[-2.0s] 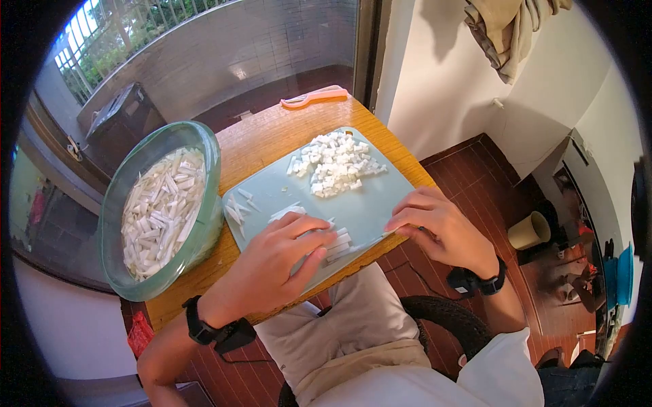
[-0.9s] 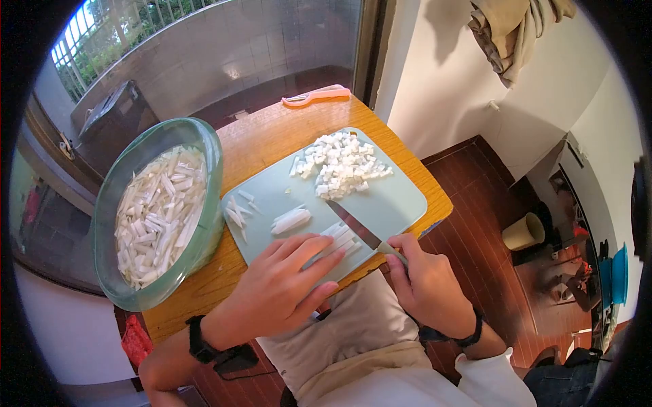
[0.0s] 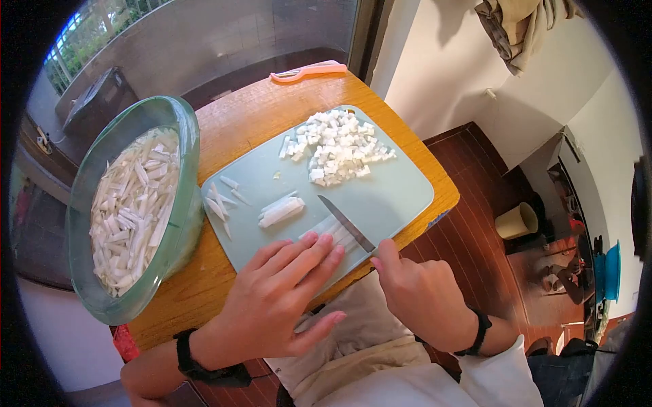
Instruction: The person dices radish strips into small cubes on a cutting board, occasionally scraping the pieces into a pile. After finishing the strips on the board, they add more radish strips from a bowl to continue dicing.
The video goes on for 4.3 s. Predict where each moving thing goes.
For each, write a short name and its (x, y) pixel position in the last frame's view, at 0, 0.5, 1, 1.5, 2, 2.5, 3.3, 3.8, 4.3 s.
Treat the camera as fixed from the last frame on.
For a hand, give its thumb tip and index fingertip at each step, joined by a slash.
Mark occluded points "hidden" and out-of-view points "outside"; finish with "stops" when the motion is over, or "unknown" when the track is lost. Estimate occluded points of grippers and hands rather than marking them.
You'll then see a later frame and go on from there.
small kitchen knife: (364, 242) (347, 222) (360, 239) (356, 238) (364, 217) (356, 240) (369, 221) (354, 243) (351, 241)
bunch of white radish strips: (332, 235) (328, 238) (326, 238) (322, 237) (323, 241) stops
right hand: (375, 266)/(388, 265) (361, 242)/(374, 238) (370, 258)/(387, 255) (366, 262)/(381, 258) (372, 237)/(390, 236) (364, 262)/(382, 256) (374, 242)/(392, 240) (362, 264)/(380, 259) (359, 259)/(378, 256)

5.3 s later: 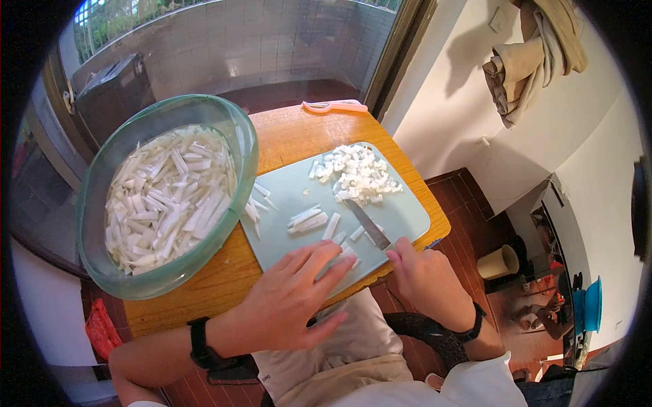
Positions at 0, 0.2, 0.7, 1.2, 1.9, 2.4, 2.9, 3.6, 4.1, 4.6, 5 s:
small kitchen knife: (379, 239) (377, 241) (381, 234) (373, 245) (364, 259) (358, 256) (368, 254) (356, 261) (353, 257) (358, 259) (351, 263)
bunch of white radish strips: (344, 254) (343, 258) (343, 258) (343, 258) (343, 252) (341, 253) (338, 255) (335, 257) (337, 259) (334, 257) (329, 258)
single radish strip: (331, 226) (332, 226) (332, 223) (326, 216) (320, 217) (320, 217) (337, 208) (352, 204) stops
left hand: (341, 316)/(354, 259) (333, 295)/(333, 243) (325, 281)/(325, 231) (328, 282)/(328, 234) (335, 297)/(343, 260) (338, 306)/(346, 263) (334, 303)/(339, 265) (336, 305)/(340, 265) (336, 305)/(343, 265) (335, 304)/(340, 267) (335, 305)/(338, 267)
right hand: (387, 257)/(401, 257) (383, 258)/(396, 259) (387, 251)/(399, 254) (380, 259)/(394, 261) (372, 276)/(385, 274) (363, 274)/(378, 275) (374, 272)/(390, 272) (362, 278)/(377, 278) (361, 274)/(375, 275) (368, 276)/(382, 277) (358, 279)/(375, 279)

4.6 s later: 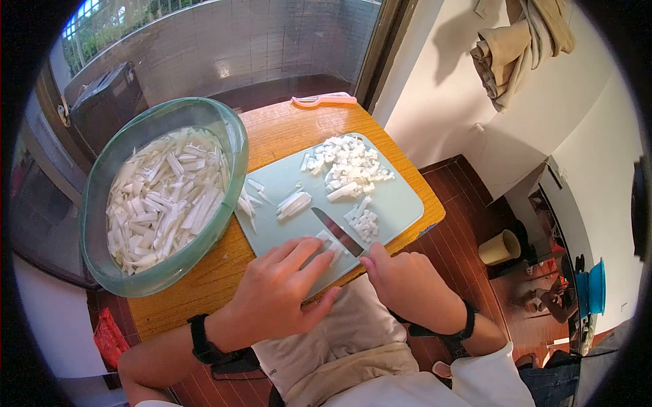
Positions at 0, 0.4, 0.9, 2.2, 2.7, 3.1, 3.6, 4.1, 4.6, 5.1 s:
small kitchen knife: (352, 246) (346, 251) (353, 237) (355, 236) (341, 251) (340, 254) (346, 245) (341, 259) (340, 264) (354, 240)
bunch of white radish strips: (328, 245) (323, 247) (325, 247) (324, 249) (324, 253) (324, 257) stops
left hand: (331, 292)/(334, 255) (331, 293)/(332, 255) (330, 293)/(333, 253) (328, 291)/(330, 254) (326, 294)/(328, 262) (326, 294)/(327, 265) (327, 294)/(324, 267) (325, 294)/(322, 271) stops
right hand: (363, 263)/(377, 263) (354, 266)/(371, 266) (357, 256)/(373, 258) (358, 254)/(374, 255) (349, 268)/(368, 267) (347, 271)/(364, 269) (353, 262)/(368, 262) (350, 279)/(368, 275) (349, 283)/(363, 280) (361, 257)/(377, 259)

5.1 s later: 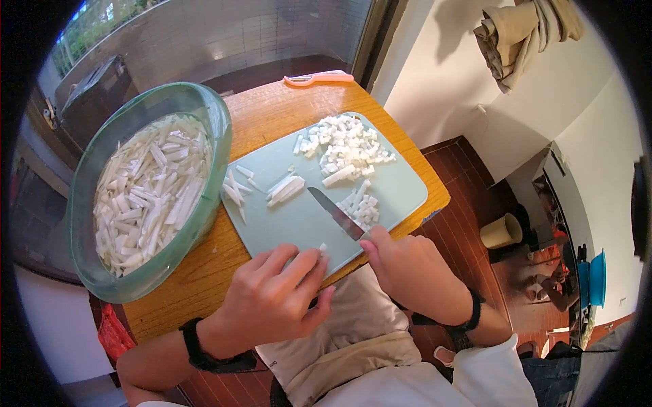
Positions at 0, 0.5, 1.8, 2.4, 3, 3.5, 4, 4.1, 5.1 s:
small kitchen knife: (352, 229) (353, 237) (396, 177) (395, 158) (395, 177) (393, 177) (416, 168) (420, 167) (382, 197)
stack of white radish strips: (285, 189) (285, 189) (285, 189) hidden hidden hidden hidden hidden (309, 217)
left hand: (324, 287)/(318, 266) (324, 302)/(313, 297) (326, 279)/(315, 275) (331, 190)/(319, 179) (384, 220)/(391, 175) (378, 190)/(386, 150) (348, 190)/(356, 143) (329, 191)/(330, 146) (311, 238)/(308, 219)
right hand: (360, 248)/(378, 249) (365, 254)/(380, 256) (412, 192)/(418, 193) (414, 177)/(418, 181) (407, 193)/(413, 187) (404, 195)/(409, 186) (433, 193)/(437, 189) (436, 189)/(440, 187) (397, 228)/(397, 201)

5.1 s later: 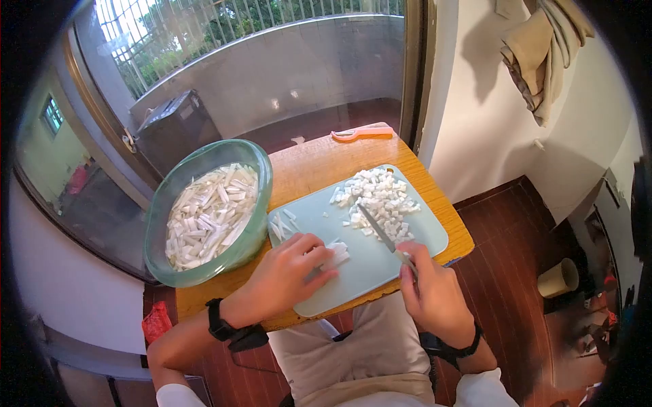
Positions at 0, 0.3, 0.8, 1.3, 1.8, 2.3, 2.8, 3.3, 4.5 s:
small kitchen knife: (389, 243) (362, 257) (355, 263) (353, 241) (350, 259) (342, 245) (345, 258) (336, 249) (350, 253)
stack of white radish strips: (332, 255) (331, 252) (327, 251) (324, 252) (324, 253) (322, 251) (320, 254) stops
left hand: (329, 272)/(329, 257) (326, 274)/(331, 261) (321, 284)/(330, 264) (321, 290)/(328, 266) (322, 292)/(328, 267) (321, 294)/(326, 269) stops
right hand: (402, 271)/(402, 248) (376, 277)/(379, 264) (367, 287)/(365, 275) (364, 266)/(361, 249) (362, 281)/(360, 270) (354, 265)/(354, 261) (356, 277)/(360, 273) (349, 274)/(344, 256) (360, 271)/(367, 269)

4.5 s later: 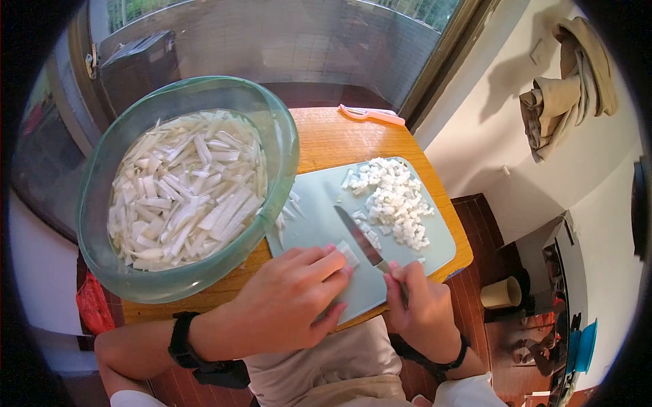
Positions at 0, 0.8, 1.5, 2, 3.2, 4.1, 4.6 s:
small kitchen knife: (374, 255) (355, 248) (363, 265) (369, 247) (353, 265) stops
right hand: (385, 277)/(396, 277) (371, 280)/(370, 258) (374, 291)/(379, 279) (378, 275)/(380, 261) (371, 300)/(367, 274) (368, 290)/(376, 289) (369, 302)/(365, 280)

